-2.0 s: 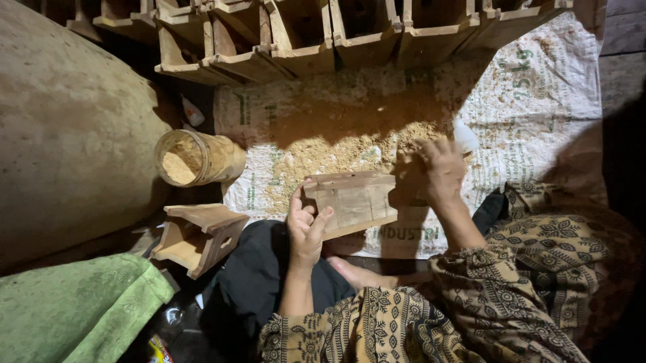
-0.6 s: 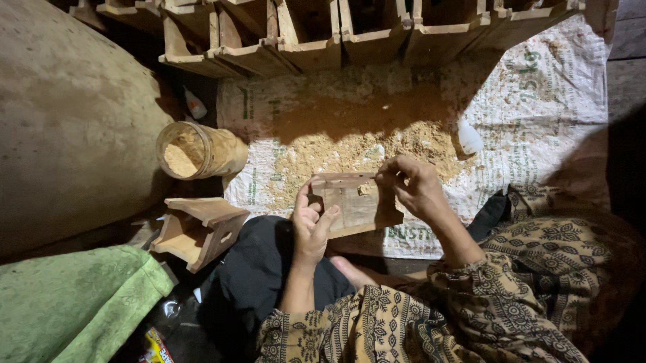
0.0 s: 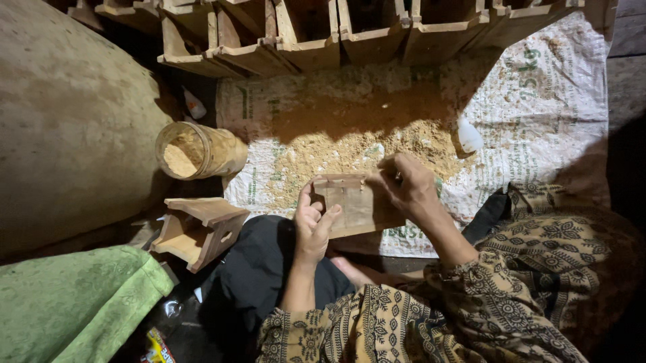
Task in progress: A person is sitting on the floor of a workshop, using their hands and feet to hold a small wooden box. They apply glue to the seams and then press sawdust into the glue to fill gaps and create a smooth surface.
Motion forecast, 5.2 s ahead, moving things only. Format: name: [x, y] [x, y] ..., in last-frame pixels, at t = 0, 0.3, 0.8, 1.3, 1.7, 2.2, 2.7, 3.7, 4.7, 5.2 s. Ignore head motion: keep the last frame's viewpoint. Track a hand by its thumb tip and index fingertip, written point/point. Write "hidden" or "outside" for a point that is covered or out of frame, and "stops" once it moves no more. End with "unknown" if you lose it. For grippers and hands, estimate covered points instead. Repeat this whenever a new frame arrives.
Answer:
small wooden box: [356, 205] [358, 204] [355, 199] [347, 194] [348, 195] [348, 195] [354, 191] [364, 198] [348, 202] [351, 202]
left hand: [335, 205]/[316, 179] [336, 204]/[316, 175] [329, 201]/[306, 174] [334, 201]/[309, 177] [333, 201]/[311, 176] [335, 200]/[311, 174] [342, 206]/[320, 177] [347, 207]/[322, 176] [348, 209]/[329, 177] [349, 206]/[328, 174]
right hand: [380, 175]/[383, 168] [386, 165]/[386, 154] [425, 152]/[431, 155] [346, 202]/[351, 183] [341, 216]/[340, 184] [354, 205]/[352, 178] [336, 215]/[333, 184] [420, 150]/[424, 154] [344, 180]/[350, 173] [354, 178]/[360, 172]

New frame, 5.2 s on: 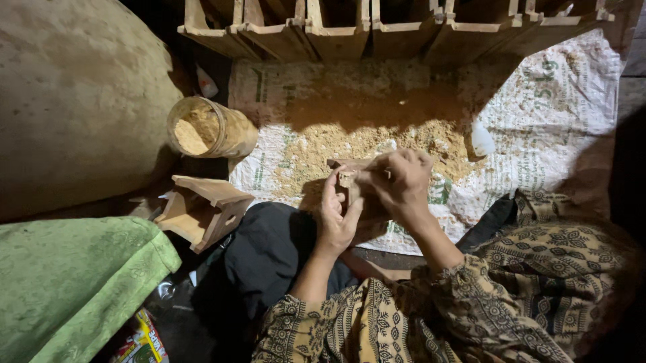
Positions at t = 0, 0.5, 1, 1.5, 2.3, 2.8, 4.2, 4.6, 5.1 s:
right hand: [368, 173]/[375, 167] [352, 178]/[360, 163] [433, 152]/[435, 144] [399, 173]/[400, 171] [389, 167]/[390, 162] [397, 180]/[404, 165] [435, 160]/[428, 153] [388, 184]/[399, 156] [373, 211]/[367, 185]

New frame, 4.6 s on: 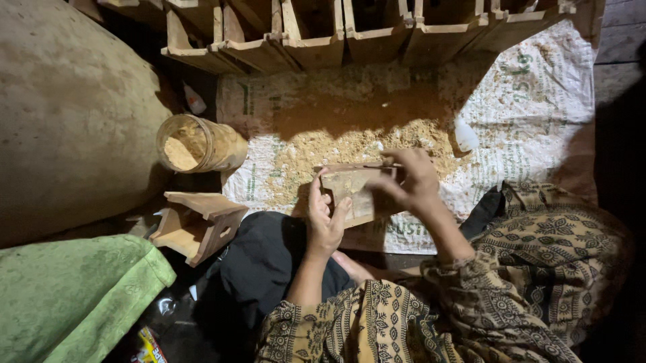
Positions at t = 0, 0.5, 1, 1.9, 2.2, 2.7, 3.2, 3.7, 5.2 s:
right hand: [376, 182]/[384, 154] [361, 210]/[355, 185] [354, 203]/[351, 177] [352, 204]/[346, 177] [353, 205]/[349, 181] [335, 211]/[329, 184] [349, 212]/[339, 188] [426, 161]/[424, 171] [371, 195]/[374, 177]

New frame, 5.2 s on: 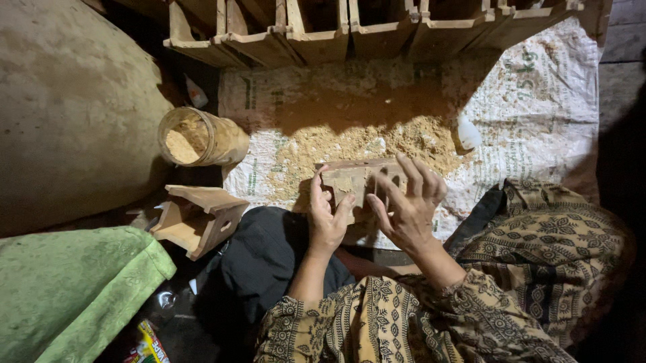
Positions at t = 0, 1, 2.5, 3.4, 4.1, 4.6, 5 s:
right hand: [372, 192]/[376, 174] [421, 158]/[422, 157] [357, 194]/[360, 182] [421, 156]/[421, 161] [403, 162]/[408, 169] [379, 184]/[383, 169] [373, 189]/[375, 183]

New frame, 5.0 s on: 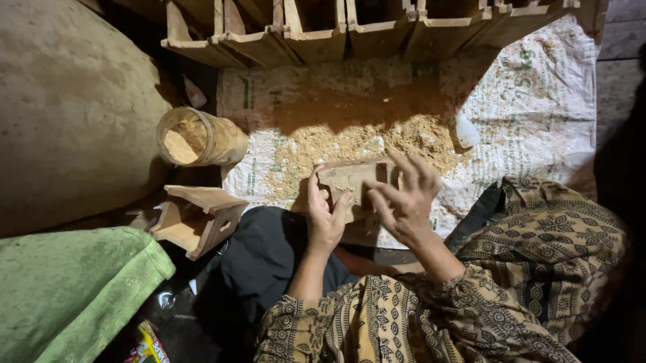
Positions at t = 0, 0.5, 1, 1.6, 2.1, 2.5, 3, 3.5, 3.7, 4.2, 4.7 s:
small white plastic glue bottle: [466, 131] [466, 131] [466, 131] [466, 131] [460, 130] [438, 148] [377, 191] [364, 194] [349, 198] [342, 198] [337, 199]
left hand: [347, 192]/[319, 163] [347, 194]/[319, 166] [348, 195]/[321, 165] [343, 194]/[317, 166] [330, 191]/[318, 168] [311, 197]/[319, 169] [310, 196]/[320, 164] [300, 194]/[316, 160] [305, 201]/[322, 164] [306, 200]/[320, 166] [304, 196]/[319, 161]
right hand: [370, 189]/[372, 183] [420, 164]/[422, 168] [376, 177]/[384, 174] [394, 149]/[393, 147] [451, 144]/[468, 131] [426, 155]/[440, 146] [381, 204]/[378, 185] [371, 200]/[371, 187] [359, 203]/[360, 191] [355, 204]/[354, 194] [348, 204]/[348, 196]

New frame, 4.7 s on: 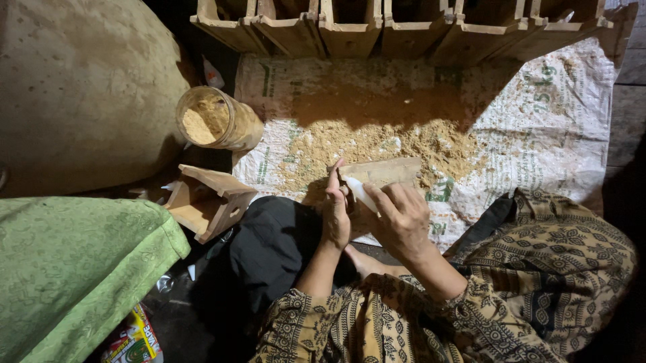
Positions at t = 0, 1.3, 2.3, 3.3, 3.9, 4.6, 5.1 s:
small white plastic glue bottle: [361, 193] [364, 193] [383, 188] [406, 186] [416, 185] [435, 183] [432, 184]
right hand: [366, 200]/[369, 192] [370, 201]/[371, 193] [392, 197]/[395, 191] [405, 192]/[413, 189] [413, 191]/[422, 188] [436, 189]/[439, 186] [429, 186]/[436, 183]

